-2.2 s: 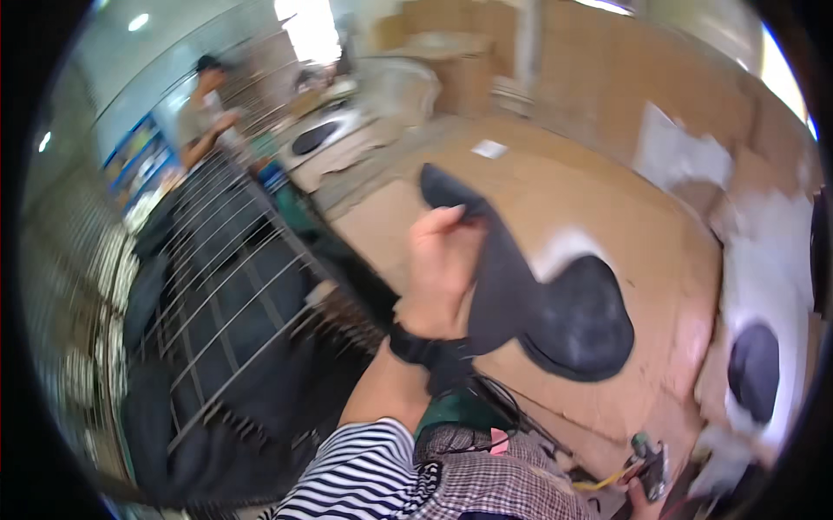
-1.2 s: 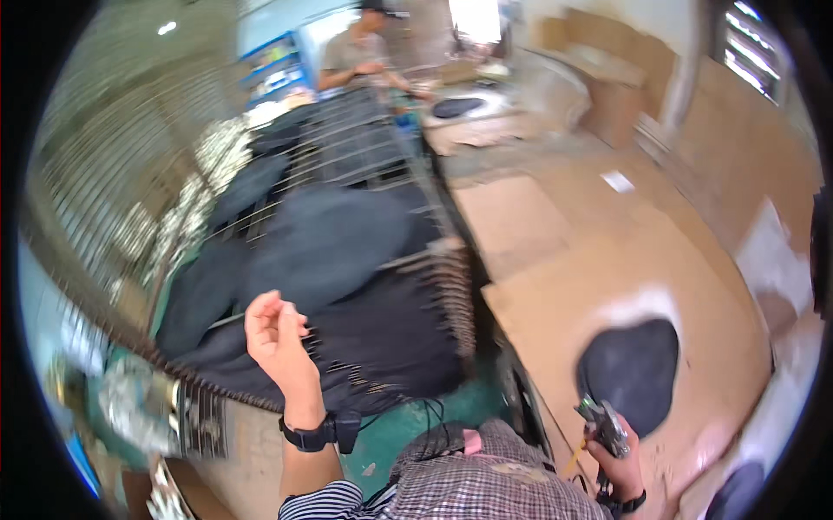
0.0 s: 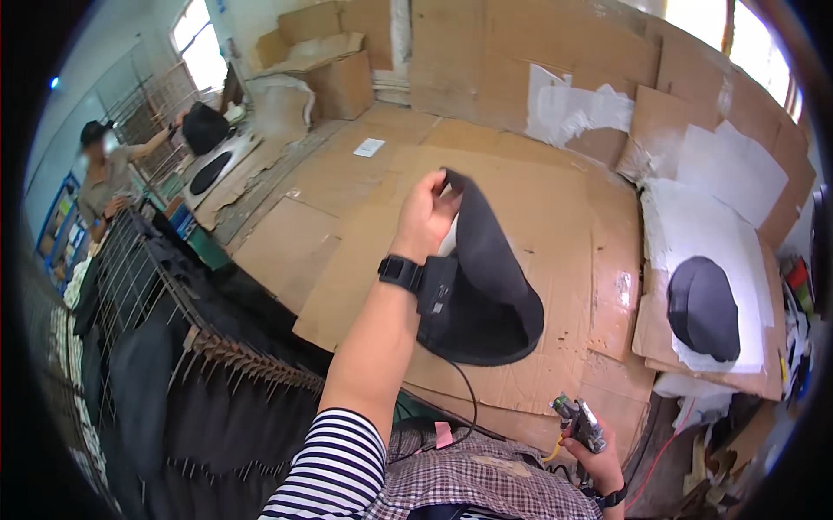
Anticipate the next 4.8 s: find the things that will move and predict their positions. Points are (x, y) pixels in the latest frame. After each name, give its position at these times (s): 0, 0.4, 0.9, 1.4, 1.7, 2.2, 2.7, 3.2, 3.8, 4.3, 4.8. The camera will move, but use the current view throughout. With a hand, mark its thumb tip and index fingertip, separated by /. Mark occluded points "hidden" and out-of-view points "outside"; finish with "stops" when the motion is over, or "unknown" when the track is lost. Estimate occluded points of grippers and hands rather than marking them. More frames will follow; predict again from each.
metal spray gun: (582, 424) (548, 404) (510, 383) (451, 373) (449, 371) (494, 376) (486, 375) (472, 373) (503, 385) (560, 430) (557, 471)
black fabric seat cover piece: (488, 266) (366, 126) (124, 143) (64, 260) (106, 298) (105, 294) (115, 290) (113, 292) (117, 293) (117, 293) hidden
black fabric seat cover piece: (482, 335) (482, 335) (482, 335) (482, 335) (482, 335) (482, 335) (482, 335) (482, 335) (482, 335) (482, 335) (480, 301)
left hand: (439, 176)/(445, 175) (283, 54)/(291, 53) (97, 105)/(105, 102) (70, 228)/(72, 229) (150, 271)/(141, 279) (135, 253)/(144, 266) (138, 266)/(135, 273) (145, 294)/(138, 295) (117, 233)/(118, 230) (353, 279)/(354, 274) (430, 295)/(428, 300)
right hand: (563, 444)/(574, 412) (540, 428)/(539, 403) (508, 405)/(503, 391) (452, 396)/(442, 368) (454, 395)/(442, 366) (495, 404)/(498, 398) (489, 400)/(486, 383) (475, 395)/(472, 379) (496, 406)/(493, 385) (544, 451)/(553, 417) (537, 485)/(557, 457)

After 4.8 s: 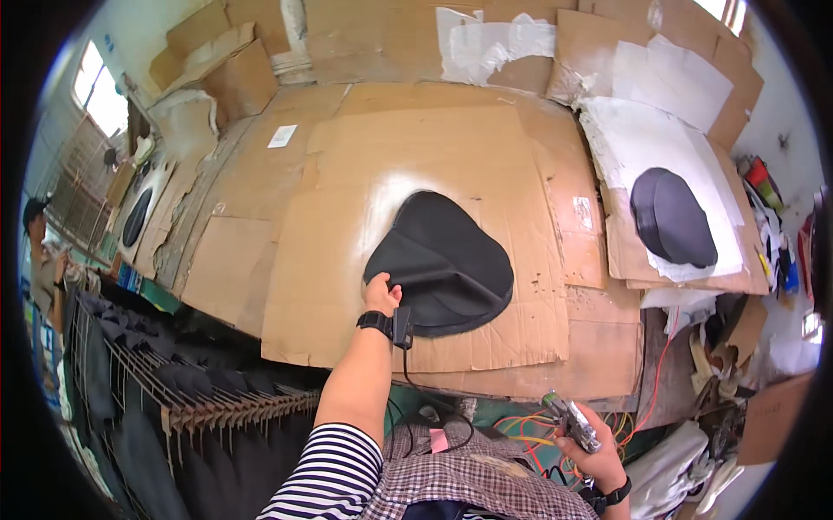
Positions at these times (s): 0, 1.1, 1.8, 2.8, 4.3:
metal spray gun: (573, 422) (588, 429) (569, 445) (605, 418) (637, 413)
left hand: (385, 272)/(385, 276) (384, 316)/(375, 299) (356, 335)/(353, 328) (356, 343)/(356, 340) (379, 302)/(375, 299)
right hand: (558, 443)/(569, 408) (569, 451)/(584, 409) (545, 468)/(563, 421) (578, 435)/(598, 398) (617, 440)/(628, 397)

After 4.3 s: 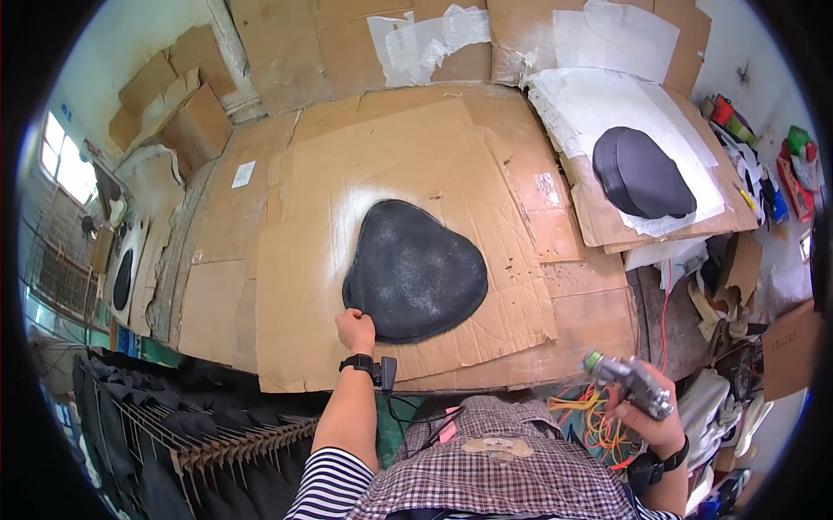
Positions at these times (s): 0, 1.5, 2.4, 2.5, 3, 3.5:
metal spray gun: (633, 383) (444, 283) (453, 280) (448, 303) (404, 353) (368, 392)
black fabric seat cover piece: (414, 272) (418, 223) (264, 96) (171, 134) hidden hidden
left hand: (362, 318)/(358, 315) (394, 221)/(389, 205) (140, 106)/(135, 92) (59, 151)/(58, 137) unknown
right hand: (616, 415)/(620, 369) (444, 296)/(439, 290) (450, 282)/(444, 284) (448, 306)/(435, 300) (403, 367)/(396, 361) (370, 408)/(365, 402)

